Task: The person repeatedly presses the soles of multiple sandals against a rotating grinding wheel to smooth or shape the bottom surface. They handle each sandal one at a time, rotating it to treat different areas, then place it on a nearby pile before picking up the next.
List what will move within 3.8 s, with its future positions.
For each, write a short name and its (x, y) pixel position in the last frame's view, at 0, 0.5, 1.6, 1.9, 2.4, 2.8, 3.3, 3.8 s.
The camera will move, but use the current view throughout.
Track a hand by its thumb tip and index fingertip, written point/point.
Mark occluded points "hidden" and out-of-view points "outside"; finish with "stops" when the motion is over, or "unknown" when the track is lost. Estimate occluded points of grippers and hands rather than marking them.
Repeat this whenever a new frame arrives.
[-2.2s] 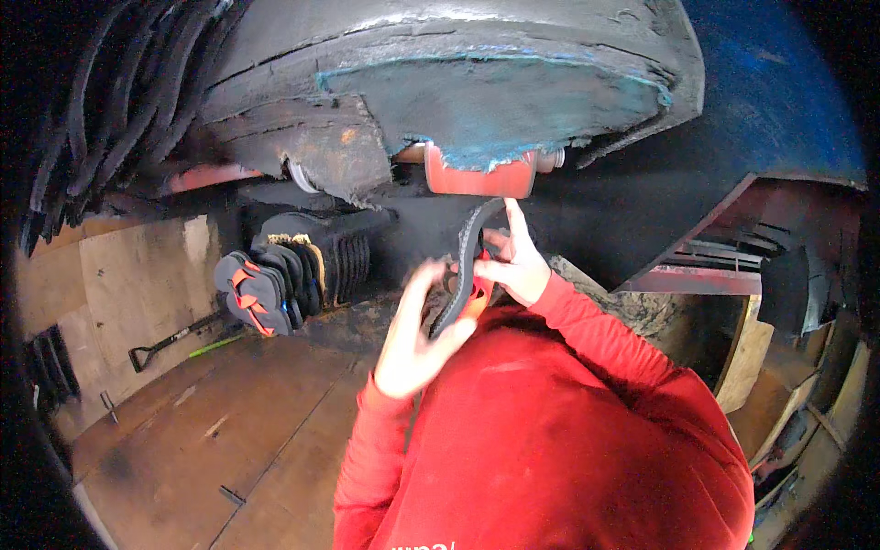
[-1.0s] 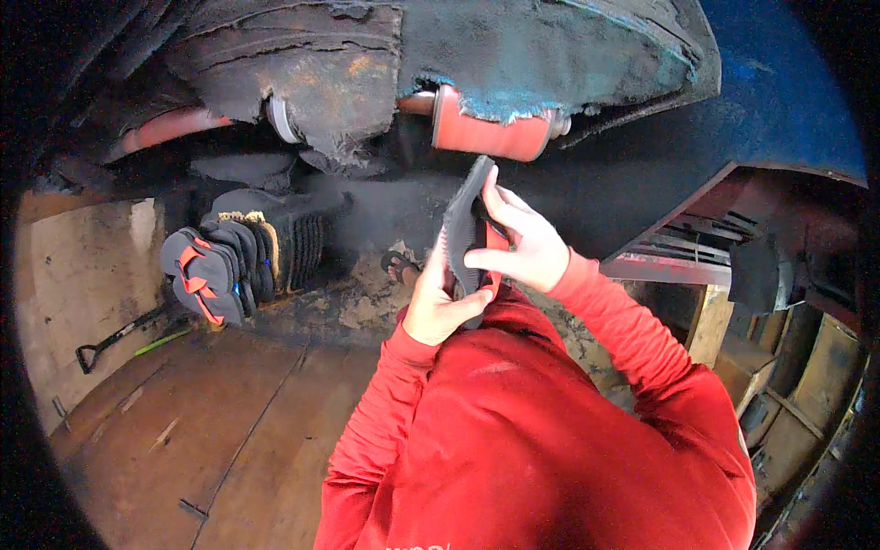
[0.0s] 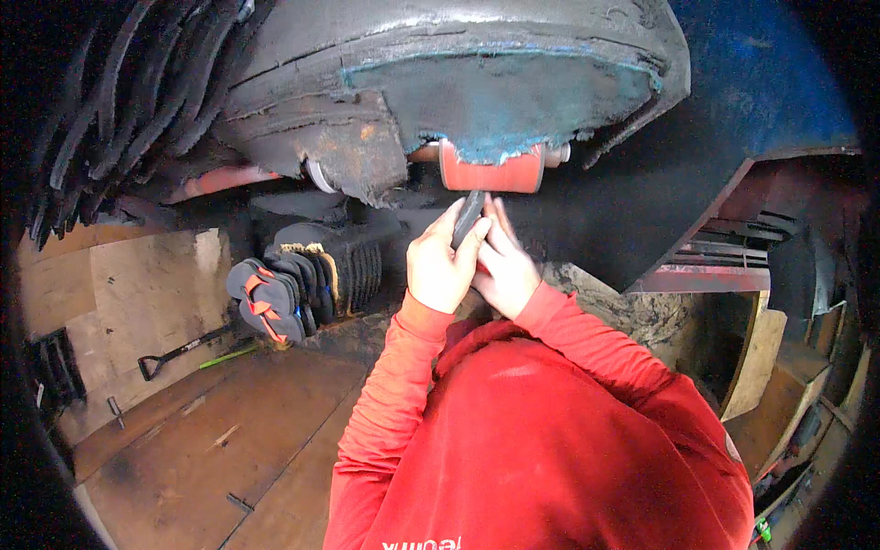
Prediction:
black sandal with orange-red straps: (470, 223) (489, 234) outside outside outside (387, 2) stops
black sandal with orange-red straps: (260, 286) (260, 286) (282, 279) (264, 282) (465, 256) (470, 220) (480, 234) (486, 229)
left hand: (481, 228)/(464, 203) (495, 208)/(474, 219) (246, 273)/(242, 276) (227, 291)/(224, 287) (470, 257)/(461, 238) (495, 207)/(475, 206) (491, 244)/(473, 219) (489, 242)/(471, 215)
right hand: (470, 270)/(461, 224) (475, 289)/(475, 223) outside outside (456, 299)/(479, 229) (466, 272)/(478, 209) (479, 274)/(478, 229) (482, 263)/(481, 228)

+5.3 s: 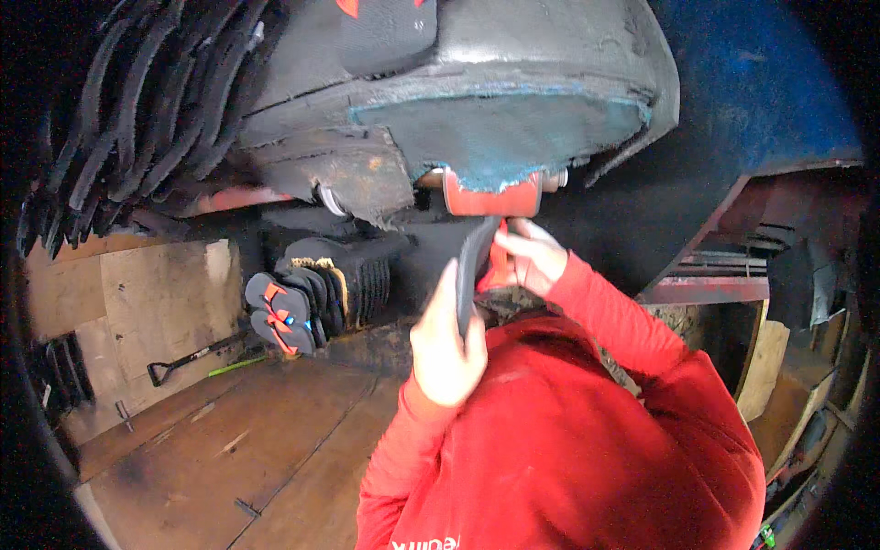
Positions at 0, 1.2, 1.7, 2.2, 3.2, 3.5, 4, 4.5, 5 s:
black sandal with orange-red straps: (476, 264) (484, 252) (492, 242) (478, 243) (464, 254) (475, 249) (468, 299) (482, 285) (467, 303)
left hand: (467, 314)/(452, 265) (504, 259)/(481, 222) (499, 228)/(484, 231) (488, 236)/(473, 238) (468, 256)/(458, 238) (479, 248)/(468, 234) (468, 327)/(454, 293) (473, 326)/(459, 296) (467, 369)/(449, 342)
right hand: (495, 240)/(485, 214) (490, 292)/(487, 238) (492, 286)/(478, 251) (481, 286)/(476, 248) (494, 229)/(483, 214) (504, 225)/(487, 225) (493, 258)/(473, 248) (504, 249)/(485, 242) (486, 293)/(488, 234)

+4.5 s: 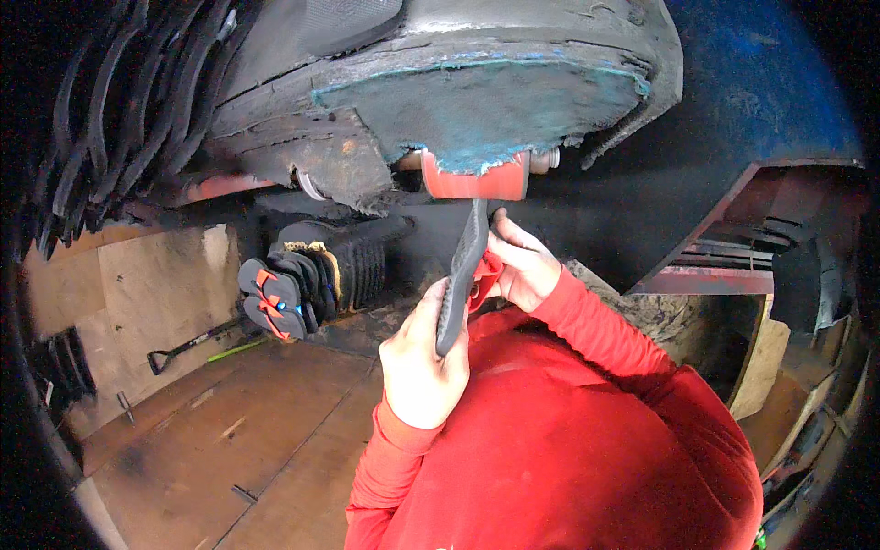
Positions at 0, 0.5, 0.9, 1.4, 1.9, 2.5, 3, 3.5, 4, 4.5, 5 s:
black sandal with orange-red straps: (467, 272) (458, 290) (472, 279) (473, 238) (483, 235) (494, 240) (386, 307) outside outside (487, 2) (487, 2)
black sandal with orange-red straps: (274, 318) (274, 318) (274, 318) (274, 318) (274, 318) (274, 318) (274, 318) (274, 318) (274, 318) (283, 311) (294, 335)
left hand: (456, 316)/(441, 285) (455, 359)/(436, 330) (476, 239)/(468, 211) (482, 254)/(462, 213) (485, 212)/(462, 211) (493, 206)/(472, 210) (318, 322)/(315, 278) (432, 19)/(385, 4) (404, 247)/(358, 217) (262, 301)/(256, 305) (269, 314)/(272, 303)
right hand: (494, 234)/(473, 226) (475, 279)/(478, 218) (472, 304)/(474, 213) (479, 290)/(469, 226) (474, 294)/(457, 242) (489, 275)/(471, 225) (483, 356)/(434, 314) outside outside outside (476, 302)/(474, 256)

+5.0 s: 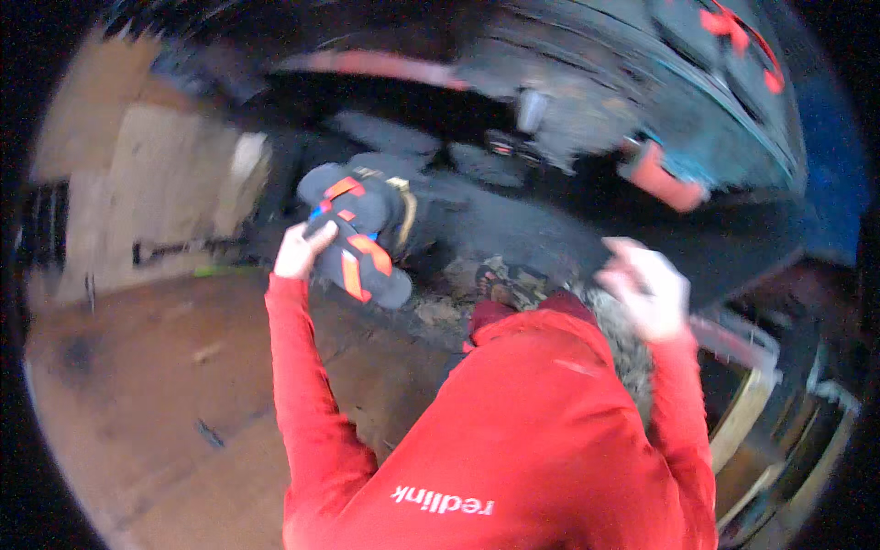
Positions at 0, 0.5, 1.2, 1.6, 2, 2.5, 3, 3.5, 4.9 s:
black sandal with orange-red straps: (357, 264) (610, 227) (620, 214) (601, 241) (595, 219) (608, 226) (616, 241) (603, 225) (607, 254)
left hand: (338, 230)/(339, 221) (625, 229)/(613, 214) (636, 219)/(620, 205) (598, 252)/(595, 224) (617, 225)/(608, 196) (617, 244)/(616, 212) (619, 268)/(622, 229) (621, 238)/(599, 211) (627, 206)/(606, 208)
right hand: (614, 280)/(623, 241) (590, 258)/(606, 224) (603, 250)/(610, 219) (616, 237)/(605, 210) (607, 204)/(586, 194) (621, 214)/(600, 198) (628, 223)/(611, 203) (591, 273)/(601, 215) (601, 253)/(597, 219)

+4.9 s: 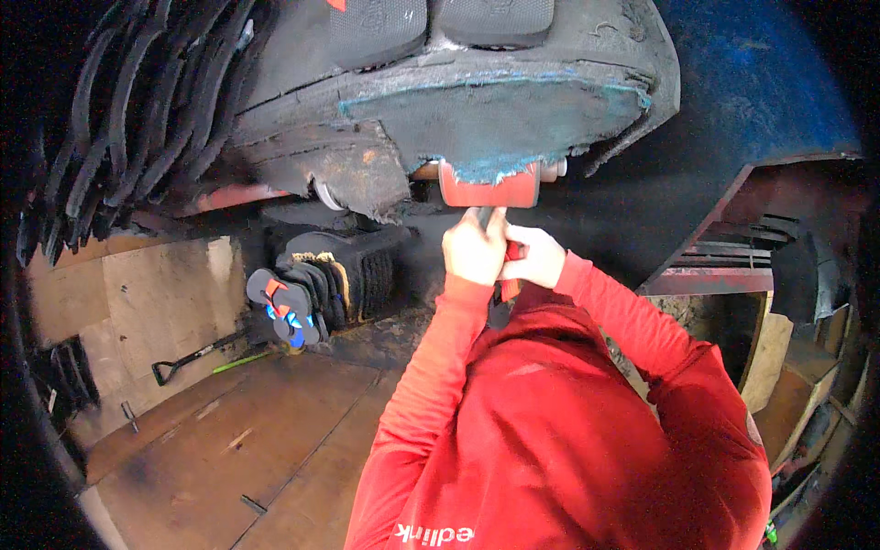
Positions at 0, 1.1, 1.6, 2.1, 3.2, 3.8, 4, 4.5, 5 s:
black sandal with orange-red straps: (500, 268) (472, 249) (471, 243) (483, 238) (499, 262) (501, 272) (504, 279) (487, 229) (494, 234)
left hand: (501, 211)/(484, 221) (463, 268)/(451, 245) (472, 252)/(464, 240) (484, 259)/(477, 239) (512, 244)/(512, 215) (515, 294)/(491, 221) (515, 309)/(492, 237) (492, 238)/(475, 218) (496, 223)/(478, 231)
right hand: (492, 269)/(481, 235) (508, 222)/(494, 209) (500, 221)/(487, 213) (502, 218)/(483, 220) (507, 215)/(491, 209) (508, 236)/(496, 215) (509, 253)/(503, 220) (483, 271)/(482, 226) (482, 283)/(481, 239)

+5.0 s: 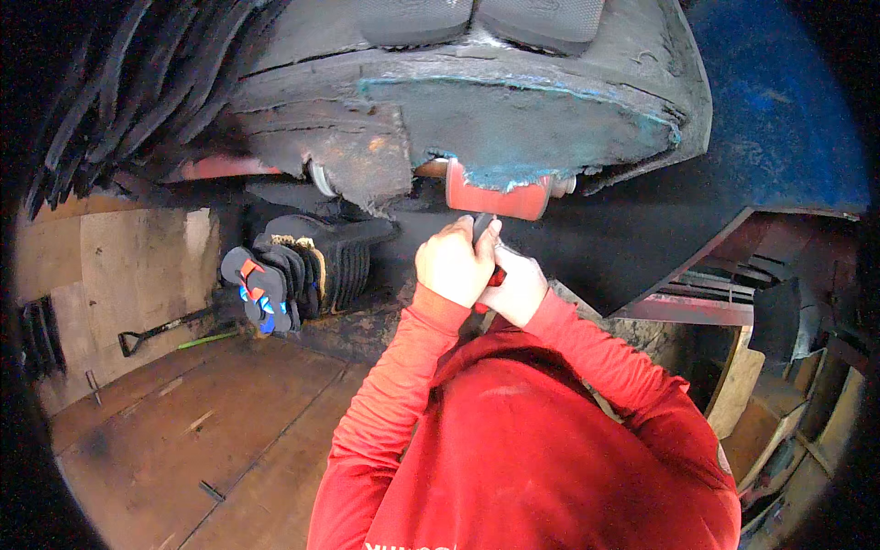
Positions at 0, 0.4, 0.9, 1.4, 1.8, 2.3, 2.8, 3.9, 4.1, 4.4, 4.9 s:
black sandal with orange-red straps: (485, 241) (429, 310) outside outside outside outside hidden hidden hidden hidden hidden
black sandal with orange-red straps: (253, 272) (253, 272) (253, 272) (253, 272) (253, 272) (276, 252) (409, 283) (478, 249) (491, 233) (491, 252) (457, 269)
left hand: (491, 230)/(471, 236) (428, 309)/(424, 281) (445, 49)/outside (481, 51)/(452, 2) (406, 261)/(374, 230) (246, 254)/(235, 267) (396, 272)/(393, 245) (500, 252)/(486, 233) (513, 229)/(493, 227) (503, 266)/(487, 237) (463, 301)/(445, 258)
right hand: (469, 290)/(473, 244) (453, 358)/(446, 305) (764, 63)/(747, 34) outside unknown

